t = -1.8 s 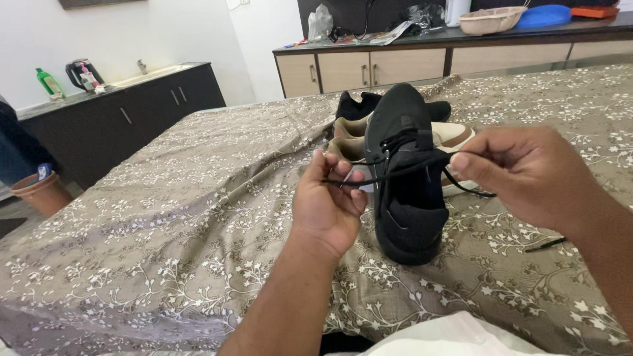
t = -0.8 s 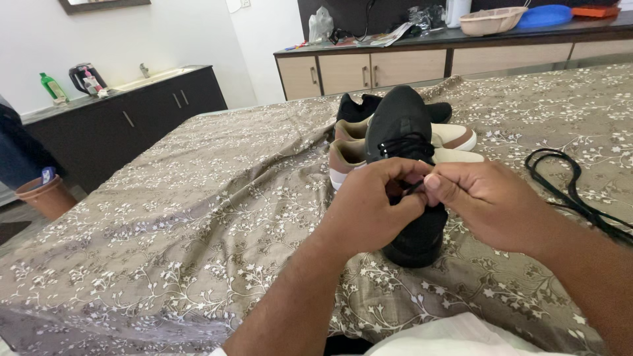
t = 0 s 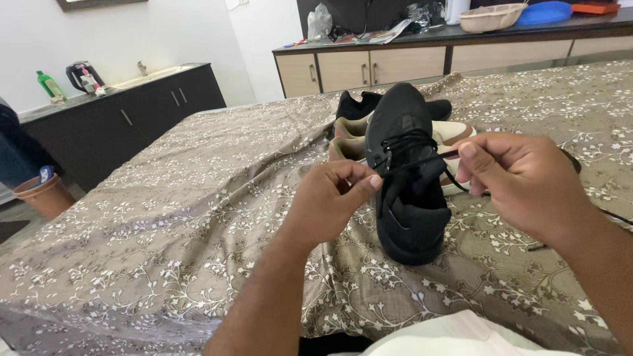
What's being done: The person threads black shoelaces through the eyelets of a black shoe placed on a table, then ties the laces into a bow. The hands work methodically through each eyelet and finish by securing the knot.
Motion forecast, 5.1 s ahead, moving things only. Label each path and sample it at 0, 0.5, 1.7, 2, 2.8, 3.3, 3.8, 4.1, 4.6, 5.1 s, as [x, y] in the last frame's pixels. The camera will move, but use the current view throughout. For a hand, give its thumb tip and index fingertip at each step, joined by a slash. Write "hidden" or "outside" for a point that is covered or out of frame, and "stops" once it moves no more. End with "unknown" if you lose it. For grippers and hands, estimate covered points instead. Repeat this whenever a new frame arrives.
black shoelace: [409, 164] [411, 153] [416, 153] [420, 155] [434, 158] [414, 157] [411, 158] [428, 162] [418, 158] [427, 161]
left hand: [378, 178]/[376, 180] [411, 171]/[412, 163] [415, 175]/[410, 173] [415, 176]/[412, 174] [431, 171]/[426, 171] [418, 173]/[384, 122] [382, 160]/[374, 159] [372, 158]/[371, 157] [379, 159]/[374, 163] [375, 158]/[369, 159]
right hand: [462, 150]/[450, 161] [437, 163]/[443, 174] [435, 173]/[434, 177] [448, 170]/[436, 177] [442, 176]/[436, 177] [453, 162]/[444, 167] [458, 155]/[447, 166] [584, 116]/[558, 119] [435, 178]/[438, 163] [507, 145]/[502, 146]

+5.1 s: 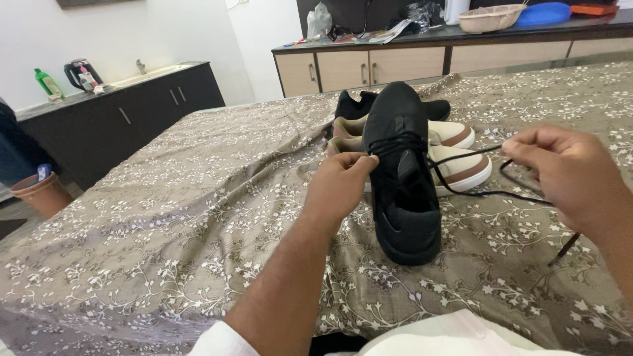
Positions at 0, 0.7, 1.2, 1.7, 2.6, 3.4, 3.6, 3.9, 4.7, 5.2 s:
black shoelace: [427, 162] [415, 154] [415, 154] [410, 159] [398, 154] stops
left hand: [375, 159]/[369, 160] [401, 186]/[396, 173] [413, 194]/[405, 181] [407, 166]/[388, 135] [395, 211]/[357, 125] [386, 172]/[368, 143] [399, 200]/[372, 140] [380, 178]/[357, 124] [336, 186]/[337, 181] [349, 196]/[346, 195]
right hand: [507, 146]/[502, 147] [423, 194]/[431, 171] [431, 184]/[431, 164] [427, 172]/[434, 165] [418, 197]/[420, 149] [427, 189]/[427, 155] [420, 182]/[425, 153] [426, 163]/[436, 146] [477, 196]/[482, 190] [443, 193]/[445, 172]

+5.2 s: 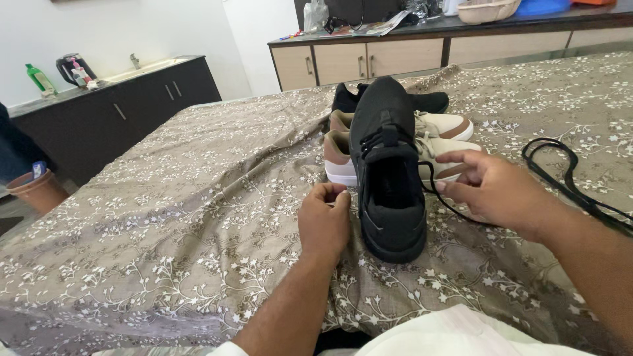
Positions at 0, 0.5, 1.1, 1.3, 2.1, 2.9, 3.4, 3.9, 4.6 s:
black shoelace: [420, 165] [423, 169] [425, 173] [429, 175] [430, 175] [424, 168] [419, 154] [429, 175] [419, 168]
left hand: [344, 193]/[341, 192] [345, 196]/[343, 197] [350, 197]/[348, 198] [353, 197]/[350, 198] [340, 189]/[340, 188] [432, 182]/[427, 193] [356, 163]/[371, 177] [400, 180]/[392, 159] [367, 181]/[349, 170]
right hand: [438, 187]/[440, 166] [471, 185]/[471, 202] [470, 183]/[477, 186] [479, 198]/[498, 183] [566, 136]/[562, 120] [500, 108]/[459, 91] [479, 136]/[468, 127] [422, 189]/[425, 171] [410, 111]/[413, 105]

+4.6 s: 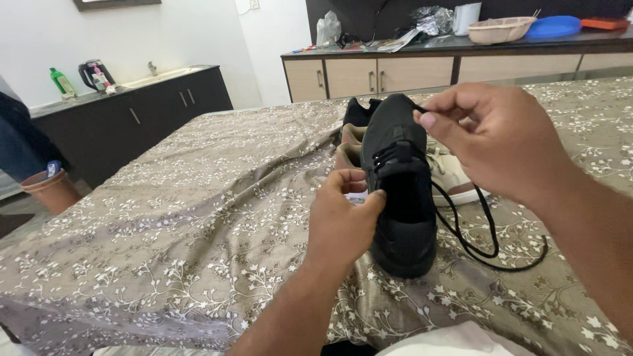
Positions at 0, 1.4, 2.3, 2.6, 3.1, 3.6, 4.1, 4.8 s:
black shoelace: [431, 181] [387, 162] [380, 163] [376, 165] [402, 172] [397, 171] [397, 171] [390, 172]
left hand: [379, 192]/[361, 180] [368, 180]/[356, 168] [368, 182]/[358, 171] [367, 180]/[367, 174] [347, 185]/[354, 186] [256, 193]/[249, 193] [350, 178]/[358, 185] [272, 187]/[285, 186]
right hand: [426, 126]/[428, 120] [391, 176]/[381, 164] [380, 178]/[385, 174] [374, 181]/[379, 170] [445, 218]/[453, 181] [438, 224]/[435, 194] [433, 209]/[432, 214] [435, 212]/[433, 210]

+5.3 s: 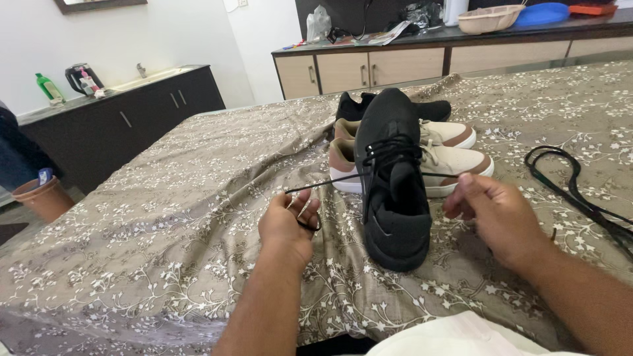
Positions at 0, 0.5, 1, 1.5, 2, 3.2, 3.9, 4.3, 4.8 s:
left hand: [282, 195]/[291, 196] [281, 193]/[284, 195] [388, 199]/[359, 165] [384, 201]/[361, 170] [374, 187]/[373, 183] [372, 183]/[363, 162] [380, 178]/[365, 155] [385, 183]/[364, 159] [336, 200]/[329, 201]
right hand: [461, 177]/[449, 203] [500, 162]/[492, 179] [405, 200]/[400, 131] [425, 187]/[402, 160] [414, 183]/[411, 168] [419, 178]/[409, 150] [402, 172]/[409, 140] [411, 172]/[421, 146] [457, 204]/[468, 203]

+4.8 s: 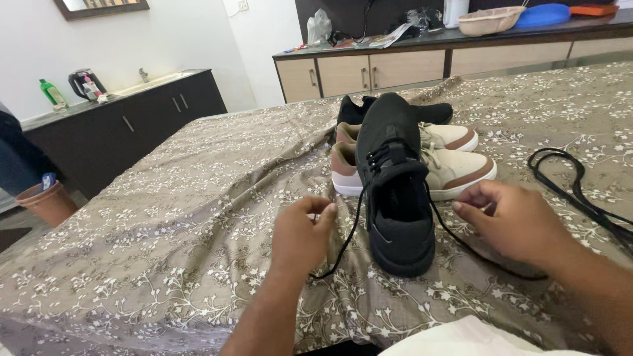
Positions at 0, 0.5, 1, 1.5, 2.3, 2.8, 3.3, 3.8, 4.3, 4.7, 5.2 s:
black shoelace: [393, 161] [390, 162] [389, 163] [383, 164] [393, 145] [406, 145] [398, 147] [401, 139] [407, 119] [421, 161] [417, 166]
left hand: [333, 204]/[326, 205] [306, 241]/[297, 240] [288, 219]/[290, 223] [331, 129]/[344, 126] [393, 115]/[397, 120] [400, 128]/[396, 134] [390, 122]/[391, 127] [386, 118]/[390, 127] [360, 111]/[370, 122] [279, 127]/[296, 136] [410, 212]/[357, 206]
right hand: [454, 207]/[465, 206] [524, 237]/[559, 237] [532, 204]/[544, 221] [482, 110]/[467, 109] [412, 123]/[400, 118] [418, 105]/[420, 103] [406, 130]/[401, 131] [396, 154]/[396, 147] [463, 89]/[436, 103] [516, 84]/[489, 101] [496, 94]/[474, 110]

